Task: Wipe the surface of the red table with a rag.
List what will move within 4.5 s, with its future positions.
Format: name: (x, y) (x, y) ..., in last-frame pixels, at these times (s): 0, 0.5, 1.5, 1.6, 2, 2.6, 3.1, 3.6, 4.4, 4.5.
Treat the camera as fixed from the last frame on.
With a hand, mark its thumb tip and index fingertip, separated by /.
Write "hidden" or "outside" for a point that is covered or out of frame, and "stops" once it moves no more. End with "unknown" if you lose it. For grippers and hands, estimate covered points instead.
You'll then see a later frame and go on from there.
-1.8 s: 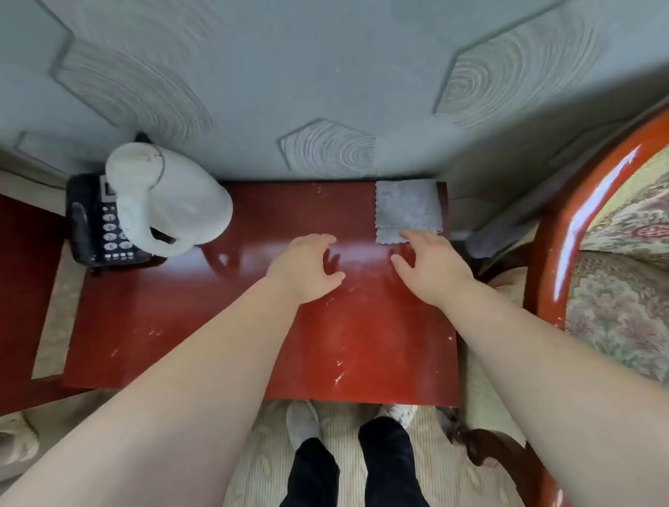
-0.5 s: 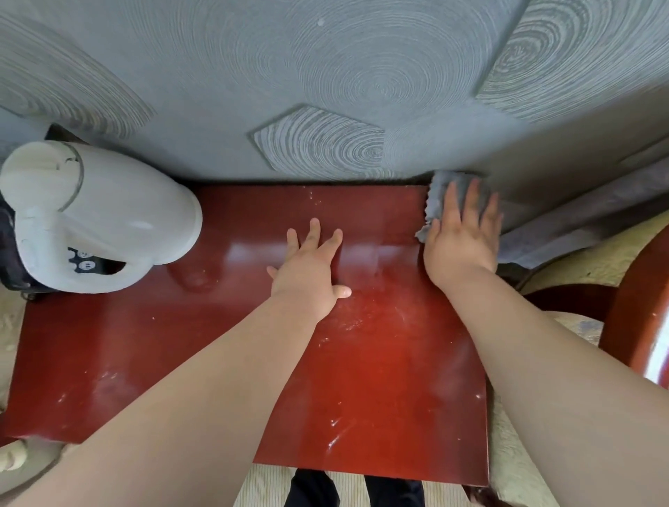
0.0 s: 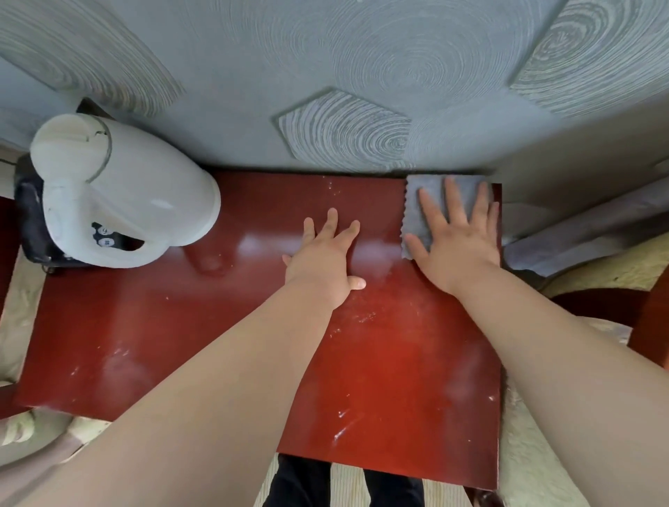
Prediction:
gray cleaning rag: (446, 215) (429, 241) (398, 293) (430, 287) (400, 315) (403, 372) (437, 300) (434, 307) (412, 415) (417, 448)
left hand: (361, 282)/(355, 220) (363, 280)/(354, 219) (358, 278)/(356, 219) (361, 279)/(356, 218) (360, 281)/(355, 220) (363, 289)/(356, 233) (349, 380)/(340, 309) stops
right hand: (411, 235)/(427, 193) (403, 259)/(414, 220) (376, 318)/(374, 274) (408, 310)/(412, 268) (369, 332)/(378, 289) (381, 395)/(384, 349) (403, 332)/(413, 276) (397, 323)/(407, 278) (382, 429)/(378, 384) (394, 474)/(381, 425)

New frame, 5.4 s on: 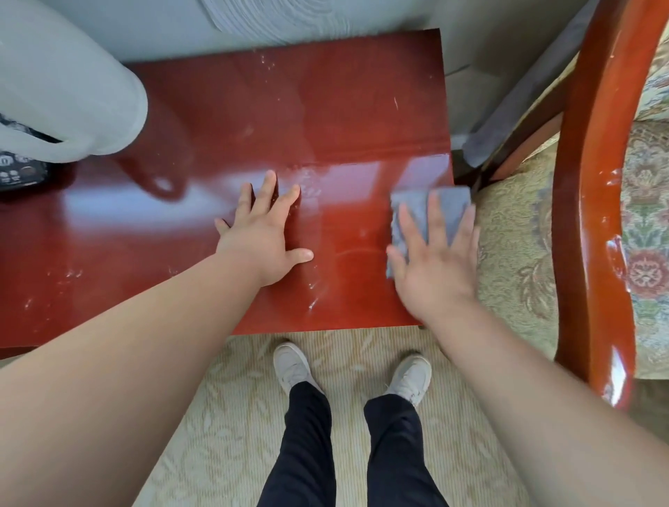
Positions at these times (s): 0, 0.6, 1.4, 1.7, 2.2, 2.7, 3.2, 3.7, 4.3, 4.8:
gray cleaning rag: (431, 232) (388, 255) (336, 249) (333, 271) (311, 288) (290, 307) (309, 213) (328, 180) (301, 193) (310, 165)
left hand: (309, 250)/(294, 185) (309, 250)/(293, 184) (249, 319)/(222, 255) (249, 319)/(221, 255) (249, 320)/(221, 256) (249, 319)/(220, 260) (224, 257)/(213, 230) (234, 252)/(223, 215) (232, 251)/(222, 214) (238, 206)/(211, 142)
right hand: (394, 245)/(406, 205) (363, 285)/(356, 244) (307, 277)/(301, 235) (320, 305)/(303, 262) (306, 325)/(284, 285) (296, 344)/(263, 309) (281, 242)/(283, 198) (295, 203)/(306, 158) (276, 223)/(274, 179) (285, 193)/(291, 148)

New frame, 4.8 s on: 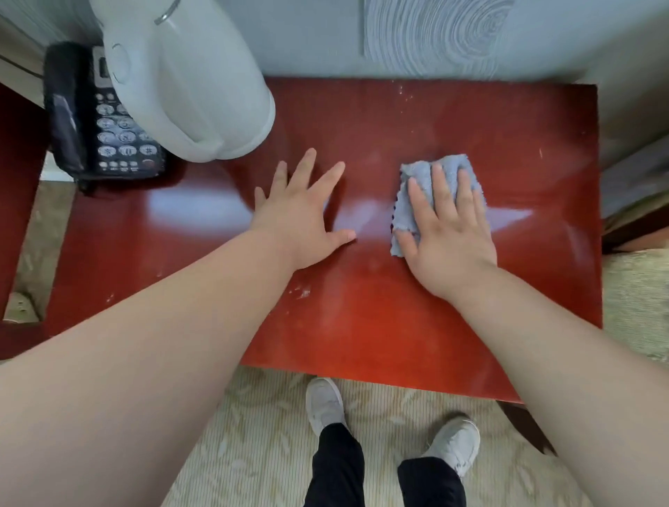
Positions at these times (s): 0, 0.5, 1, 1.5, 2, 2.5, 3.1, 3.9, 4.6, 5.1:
gray cleaning rag: (438, 205) (422, 204) (401, 238) (399, 246) (461, 109) (396, 181) (389, 193) (384, 143) (339, 104) (353, 159)
left hand: (354, 235)/(339, 164) (351, 235)/(338, 168) (352, 233)/(339, 170) (354, 236)/(340, 170) (341, 175)/(333, 101) (342, 175)/(334, 100) (341, 176)/(332, 102) (304, 202)/(293, 133) (300, 205)/(290, 136) (291, 208)/(255, 154)
right hand: (404, 230)/(417, 184) (392, 237)/(393, 191) (374, 269)/(375, 223) (377, 283)/(371, 237) (421, 129)/(445, 87) (380, 214)/(369, 177) (377, 230)/(367, 175) (369, 147)/(373, 101) (312, 127)/(317, 89) (331, 189)/(329, 149)

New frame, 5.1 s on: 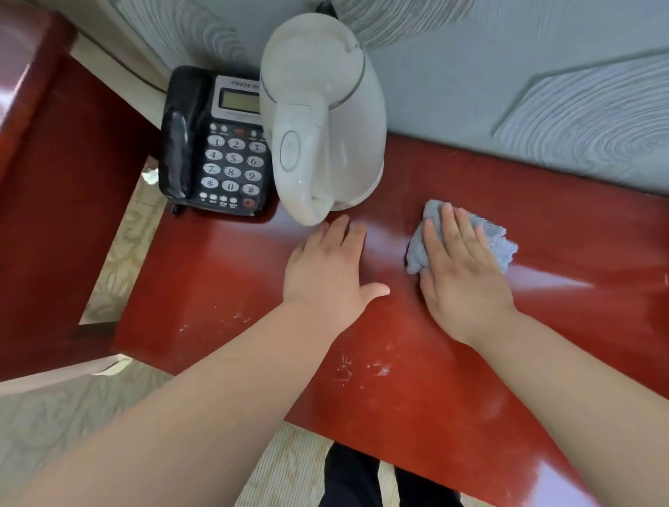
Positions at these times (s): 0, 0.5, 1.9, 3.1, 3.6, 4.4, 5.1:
gray cleaning rag: (460, 243) (420, 235) (443, 288) (414, 358) (367, 400) (392, 378) (382, 320)
left hand: (388, 283)/(360, 217) (370, 288)/(348, 217) (366, 288)/(348, 221) (326, 372)/(329, 301) (324, 371)/(329, 305) (299, 403)/(315, 328) (298, 404)/(294, 330)
right hand: (429, 267)/(433, 223) (400, 261)/(387, 221) (420, 315)/(410, 274) (391, 378)/(389, 328) (332, 420)/(340, 373) (359, 399)/(366, 351) (347, 340)/(359, 294)

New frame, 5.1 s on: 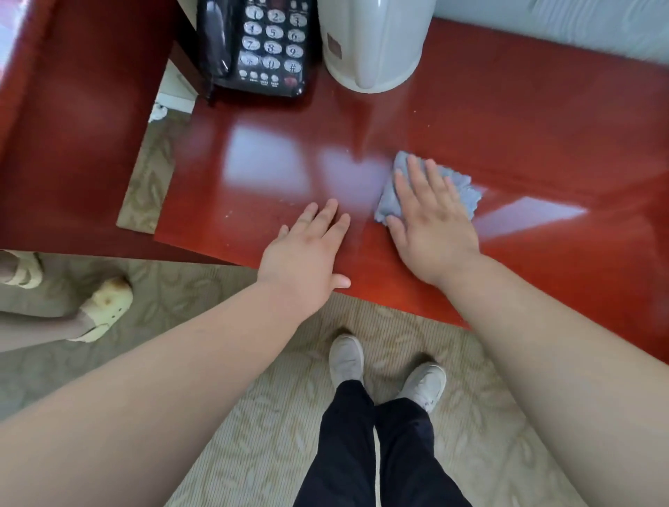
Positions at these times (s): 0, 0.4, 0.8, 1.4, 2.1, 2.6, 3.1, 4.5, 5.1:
gray cleaning rag: (428, 194) (394, 255) (427, 140) (413, 128) (391, 183) (377, 156) (354, 126) (342, 185) (332, 195)
left hand: (351, 276)/(344, 206) (351, 272)/(339, 191) (354, 194)/(338, 139) (351, 196)/(340, 139) (349, 198)/(335, 144) (350, 200)/(327, 141) (283, 185)/(272, 129) (277, 181)/(268, 130) (253, 255)/(237, 186)
right hand: (394, 218)/(404, 173) (366, 286)/(363, 243) (388, 157)/(405, 116) (378, 151)/(388, 109) (360, 212)/(358, 171) (350, 182)/(349, 142) (326, 146)/(330, 106) (316, 208)/(318, 166) (303, 222)/(307, 178)

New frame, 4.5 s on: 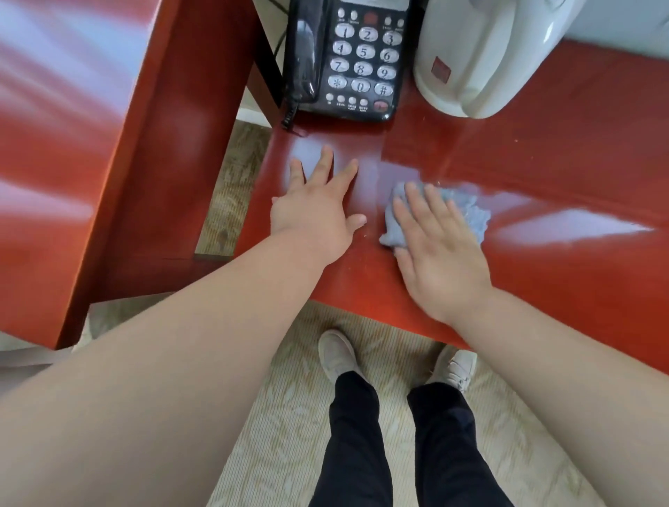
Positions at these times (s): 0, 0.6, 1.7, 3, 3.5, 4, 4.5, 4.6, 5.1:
gray cleaning rag: (434, 220) (422, 230) (366, 209) (274, 223) (282, 217) (351, 181) (394, 198) (371, 160) (333, 176)
left hand: (360, 212)/(352, 157) (334, 290)/(319, 217) (272, 276)/(244, 231) (244, 315)/(239, 274) (253, 310)/(247, 260) (322, 261)/(294, 211) (330, 264)/(296, 197) (329, 262)/(295, 196) (328, 264)/(293, 203)
right hand: (403, 243)/(406, 198) (388, 258)/(394, 209) (334, 235)/(338, 187) (252, 263)/(238, 226) (259, 250)/(247, 208) (327, 216)/(321, 173) (371, 227)/(369, 188) (345, 195)/(346, 152) (316, 212)/(303, 172)

